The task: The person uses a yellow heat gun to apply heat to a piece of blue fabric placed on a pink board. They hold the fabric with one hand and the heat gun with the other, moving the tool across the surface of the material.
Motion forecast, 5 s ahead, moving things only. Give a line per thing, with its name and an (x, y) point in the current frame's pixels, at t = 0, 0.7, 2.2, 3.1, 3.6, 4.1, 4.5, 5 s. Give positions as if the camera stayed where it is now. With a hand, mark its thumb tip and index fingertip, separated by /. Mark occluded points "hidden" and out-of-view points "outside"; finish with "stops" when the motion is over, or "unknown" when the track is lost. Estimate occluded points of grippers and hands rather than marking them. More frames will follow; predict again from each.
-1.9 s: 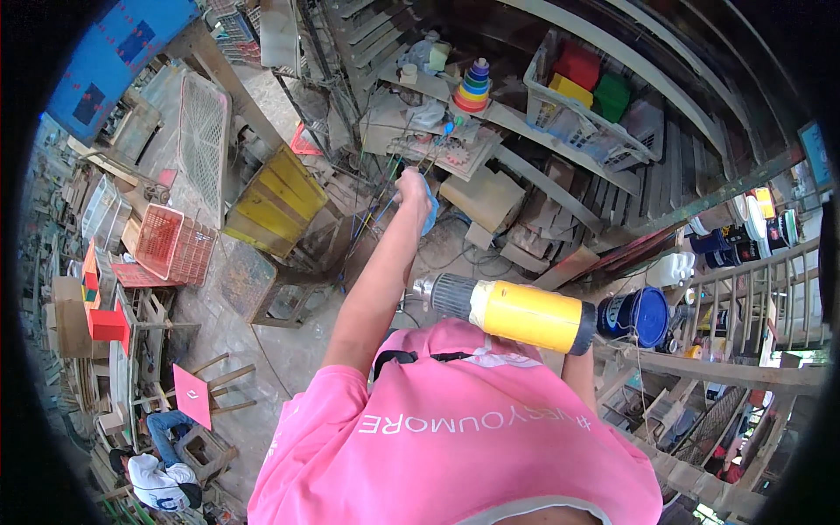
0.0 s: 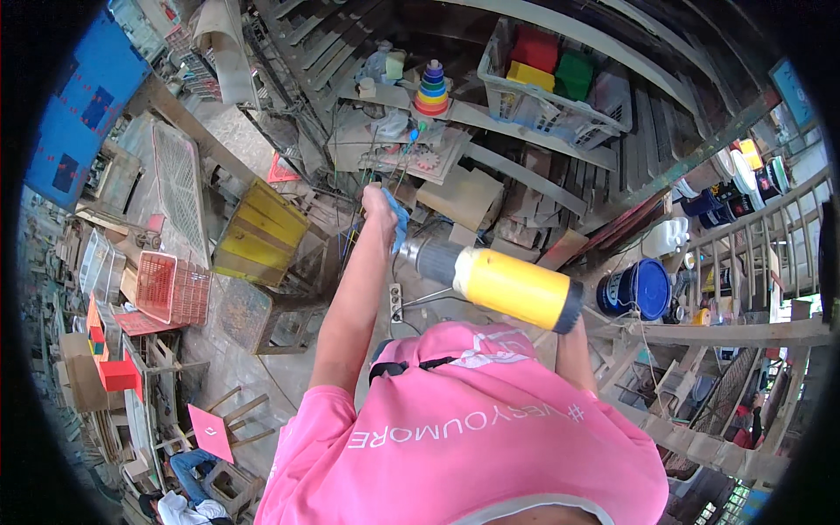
yellow heat gun: (505, 285) (482, 323) (607, 216) (594, 156) stops
blue cloth: (396, 219) (399, 226) (373, 264) (351, 356) (348, 363) (353, 366) stops
left hand: (376, 183)/(378, 188) (376, 185)/(379, 191) (349, 242)/(365, 235) (328, 346)/(337, 339) (321, 341)/(341, 346) (335, 340)/(348, 345) (334, 341)/(350, 349) (338, 341)/(355, 347)
right hand: (528, 280)/(509, 276) (493, 322)/(475, 308) (574, 237)/(578, 224) (587, 185)/(599, 179) (601, 179)/(606, 177) (600, 179)/(607, 177) (590, 186)/(604, 180) (589, 186)/(608, 179)

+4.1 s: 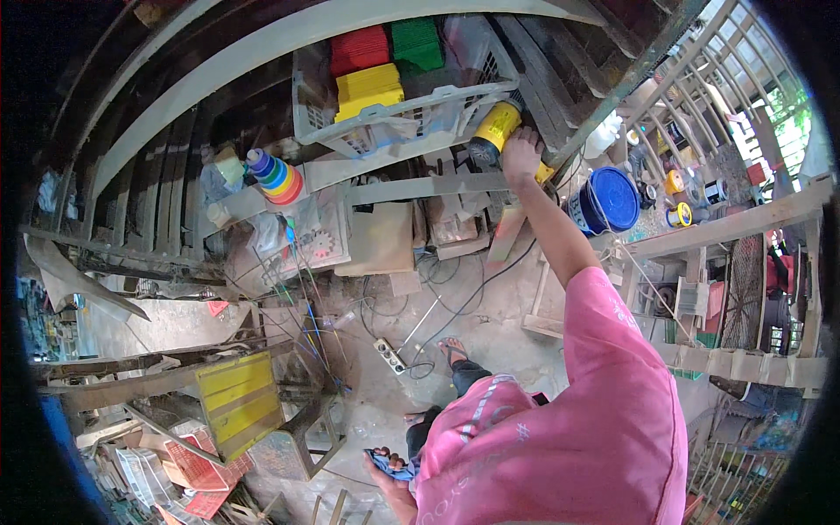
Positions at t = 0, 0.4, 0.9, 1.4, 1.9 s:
blue cloth: (391, 466) (393, 465) (397, 465) (400, 469) (389, 440)
left hand: (362, 454)/(375, 452) (362, 456)/(379, 453) (365, 455)/(382, 450) (370, 459)/(386, 455) (385, 442)/(374, 421)
right hand: (514, 143)/(520, 134) (508, 156)/(519, 141) (507, 157)/(524, 137) (503, 159)/(521, 140) (417, 347)/(410, 334)

